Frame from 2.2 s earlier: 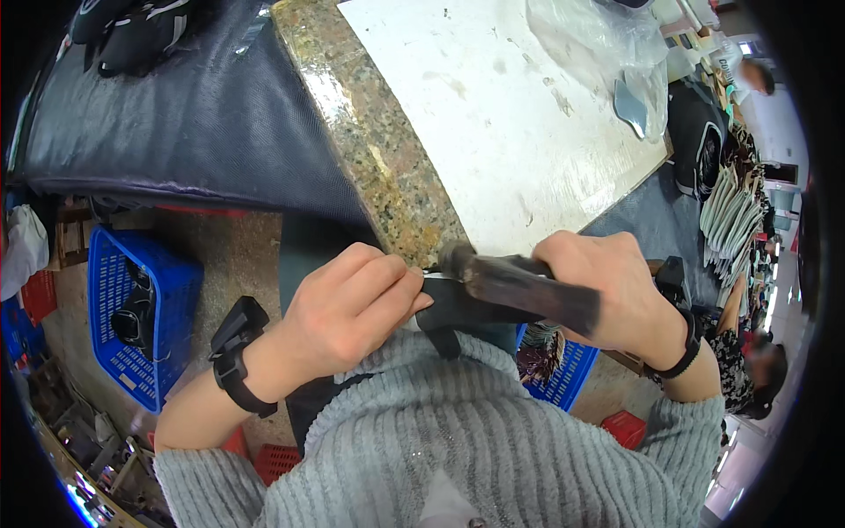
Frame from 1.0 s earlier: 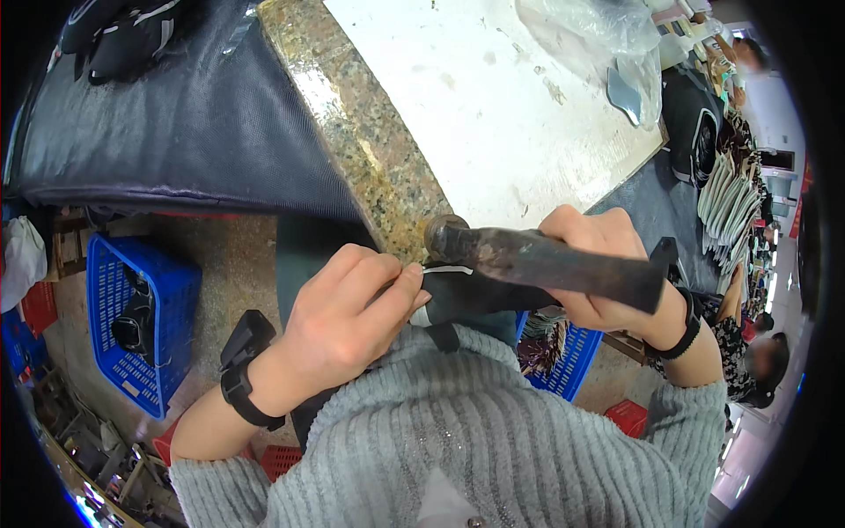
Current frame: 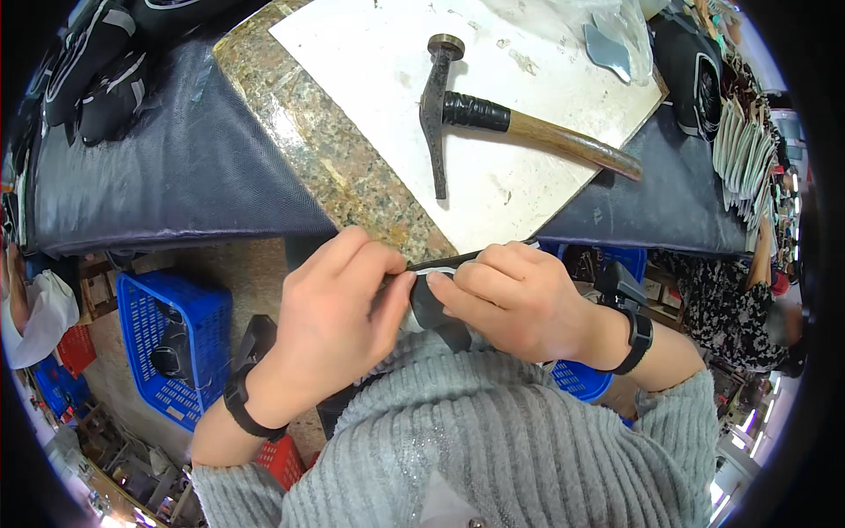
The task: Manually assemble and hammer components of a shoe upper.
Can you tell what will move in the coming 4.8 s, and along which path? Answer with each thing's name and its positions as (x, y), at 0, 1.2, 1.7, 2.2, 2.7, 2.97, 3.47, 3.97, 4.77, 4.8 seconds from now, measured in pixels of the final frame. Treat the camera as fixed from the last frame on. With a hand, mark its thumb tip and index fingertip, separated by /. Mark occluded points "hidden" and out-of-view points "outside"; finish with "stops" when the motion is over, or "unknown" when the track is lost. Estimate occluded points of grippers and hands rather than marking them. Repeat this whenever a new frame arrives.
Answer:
hammer with wooden handle: (508, 121) (508, 121) (508, 121) (508, 121) (509, 115) (542, 273) (516, 282) (546, 273) (510, 288) (509, 288)
black shoe upper with grey trim: (429, 293) (426, 302) (428, 301) (444, 302) (475, 286) (451, 300) (443, 302) (446, 300) (427, 310) (427, 310)
left hand: (404, 284)/(393, 273) (397, 276)/(400, 257) (401, 290)/(411, 266) (405, 302)/(415, 280) (410, 302)/(417, 279) (405, 304)/(420, 282) (413, 303)/(404, 278) (403, 309)/(408, 290) (394, 301)/(386, 280) (393, 303)/(386, 283)
right hand: (467, 312)/(445, 284) (469, 306)/(450, 286) (473, 305)/(448, 289) (491, 290)/(448, 273) (490, 130)/(467, 83) (511, 279)/(513, 237) (493, 301)/(525, 267) (494, 298)/(524, 259) (494, 305)/(512, 263) (494, 305)/(511, 263)

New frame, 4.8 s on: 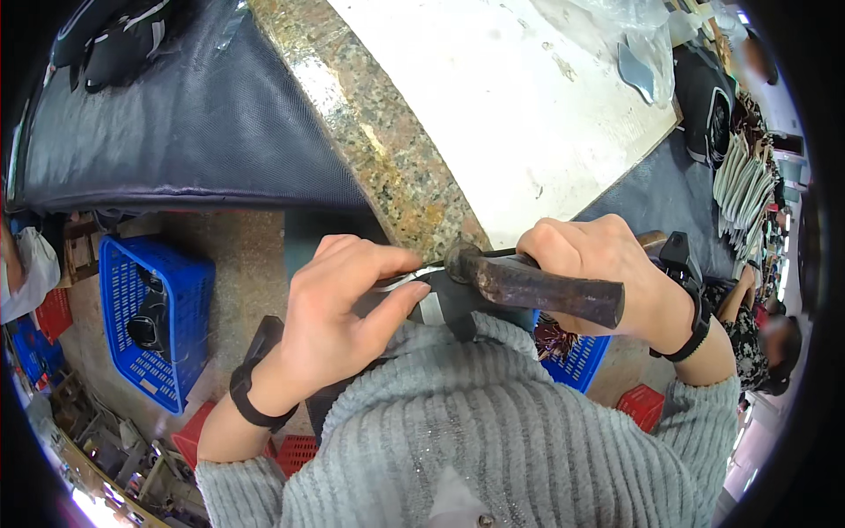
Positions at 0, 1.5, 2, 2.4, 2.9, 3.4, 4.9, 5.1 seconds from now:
hammer with wooden handle: (531, 282) (558, 267) (533, 279) (524, 284) (524, 295) (525, 293) (527, 286) (569, 263)
black shoe upper with grey trim: (446, 297) (474, 284) (463, 298) (457, 295) (460, 291) (463, 290) (462, 297) (468, 291)
left hand: (410, 288)/(408, 266) (412, 300)/(440, 264) (415, 297)/(436, 266) (402, 297)/(432, 267) (432, 264)/(439, 254) (426, 280)/(443, 266) (420, 294)/(432, 275) (424, 301)/(437, 282)
right hand: (514, 298)/(538, 258) (542, 279)/(556, 252) (520, 277)/(550, 256) (536, 281)/(544, 261) (521, 307)/(552, 279) (519, 310)/(549, 279) (533, 292)/(546, 264) (538, 294)/(556, 255)

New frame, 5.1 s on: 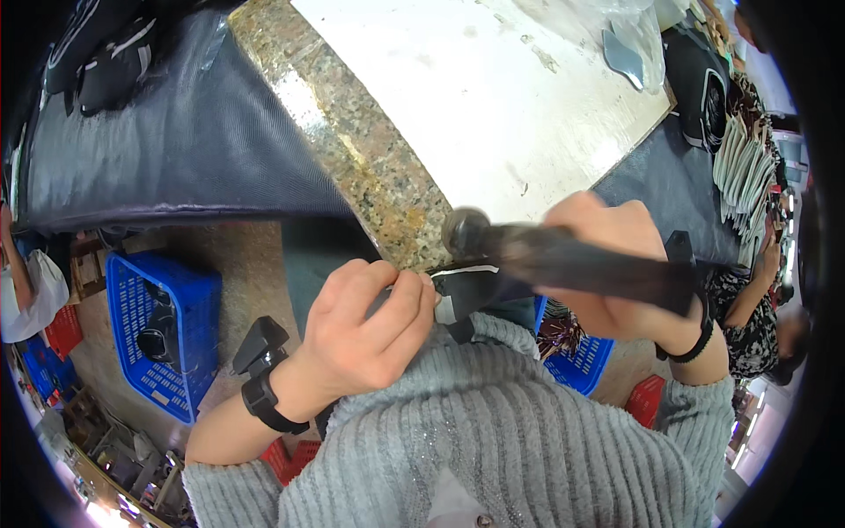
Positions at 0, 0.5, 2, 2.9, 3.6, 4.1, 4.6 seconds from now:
hammer with wooden handle: (561, 261) (562, 281) (528, 283) (495, 309) (567, 284) (551, 50) (531, 54)
black shoe upper with grey trim: (459, 293) (463, 298) (428, 305) (424, 319) (436, 311) (116, 320) (243, 69)
left hand: (417, 303)/(427, 285) (423, 302)/(428, 286) (400, 288)/(391, 296) (401, 288)/(397, 290) (399, 288)/(394, 294) (75, 324)/(76, 323) (375, 368)/(319, 244)
right hand: (530, 294)/(545, 253) (526, 304)/(541, 268) (530, 296)/(543, 263) (506, 306)/(525, 271) (529, 307)/(553, 269) (545, 69)/(557, 40) (298, 17)/(279, 69)

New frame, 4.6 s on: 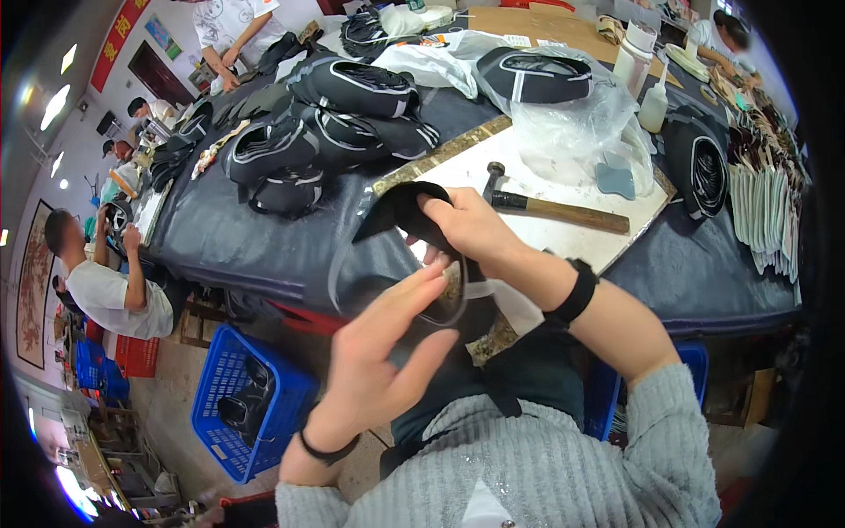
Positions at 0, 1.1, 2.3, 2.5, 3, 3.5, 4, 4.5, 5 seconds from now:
black shoe upper with grey trim: (403, 224) (461, 303) (733, 195) (729, 195) (727, 235) (720, 225) (712, 222) (712, 212) (722, 197)
left hand: (436, 325)/(425, 269) (420, 271)/(432, 250) (667, 238)/(672, 232) (667, 204)/(670, 203) (687, 222)/(693, 197) (677, 213)/(695, 196) (644, 213)/(650, 214) (672, 158)/(642, 132) (671, 148)/(666, 143)
right hand: (418, 204)/(410, 226) (462, 251)/(464, 257) (749, 173)/(739, 153) (740, 208)/(730, 194) (705, 234)/(713, 213) (684, 263)/(707, 220) (716, 226)/(720, 214) (739, 220)/(730, 238) (726, 257)/(741, 243)

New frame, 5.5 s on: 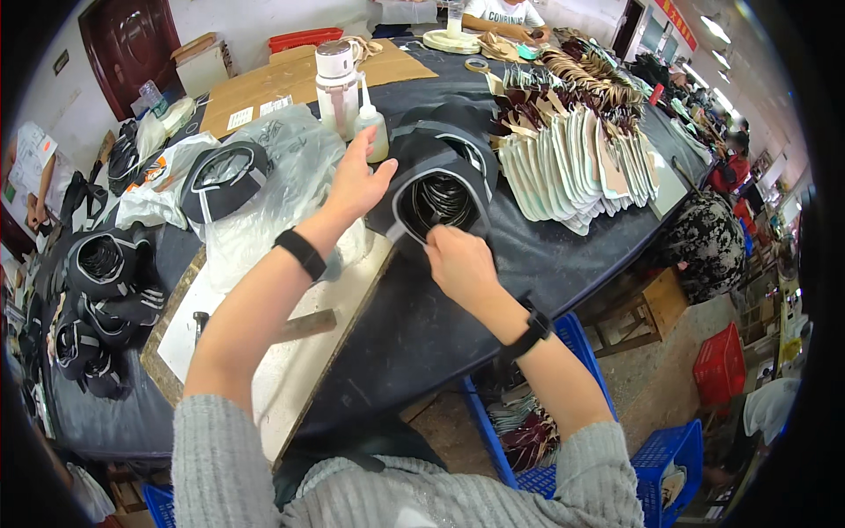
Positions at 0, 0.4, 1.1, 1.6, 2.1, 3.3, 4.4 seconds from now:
black shoe upper with grey trim: (436, 198) (413, 213) (432, 211) stops
black shoe upper with grey trim: (74, 348) (74, 348) (74, 344) (17, 296) (139, 390) (162, 379) (159, 393)
left hand: (395, 166)/(375, 126) (251, 340)/(256, 307) (119, 321)/(111, 321) (60, 329)/(56, 336) (158, 414)/(148, 407) (160, 405)/(161, 408) (165, 414)/(161, 408)
right hand: (431, 244)/(434, 240) (421, 206)/(423, 176) (366, 352)/(367, 338) (329, 342)/(324, 333) (160, 399)/(154, 385) (176, 410)/(180, 406) (184, 369)/(169, 383)

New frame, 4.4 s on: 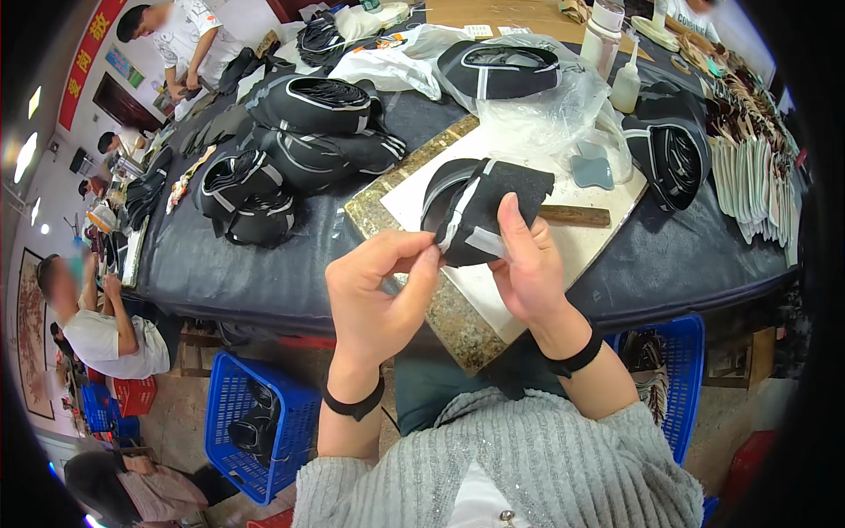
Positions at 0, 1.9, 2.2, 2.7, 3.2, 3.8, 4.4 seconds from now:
hammer with wooden handle: (554, 214) (554, 214) (554, 214) (554, 214) (554, 214) (554, 214) (524, 196)
black shoe upper with grey trim: (482, 211) (425, 400) (470, 427) (476, 355) (479, 345) (483, 351) (490, 340)
left hand: (432, 253)/(433, 242) (410, 393)/(412, 387) (462, 405)/(465, 391) (470, 353)/(466, 340) (465, 369)/(467, 347) stops
right hand: (508, 199)/(475, 211) (441, 415)/(436, 389) (483, 404)/(491, 409) (507, 339)/(501, 330) (516, 341)/(490, 343) (516, 351)/(494, 348) (522, 211)/(506, 191)

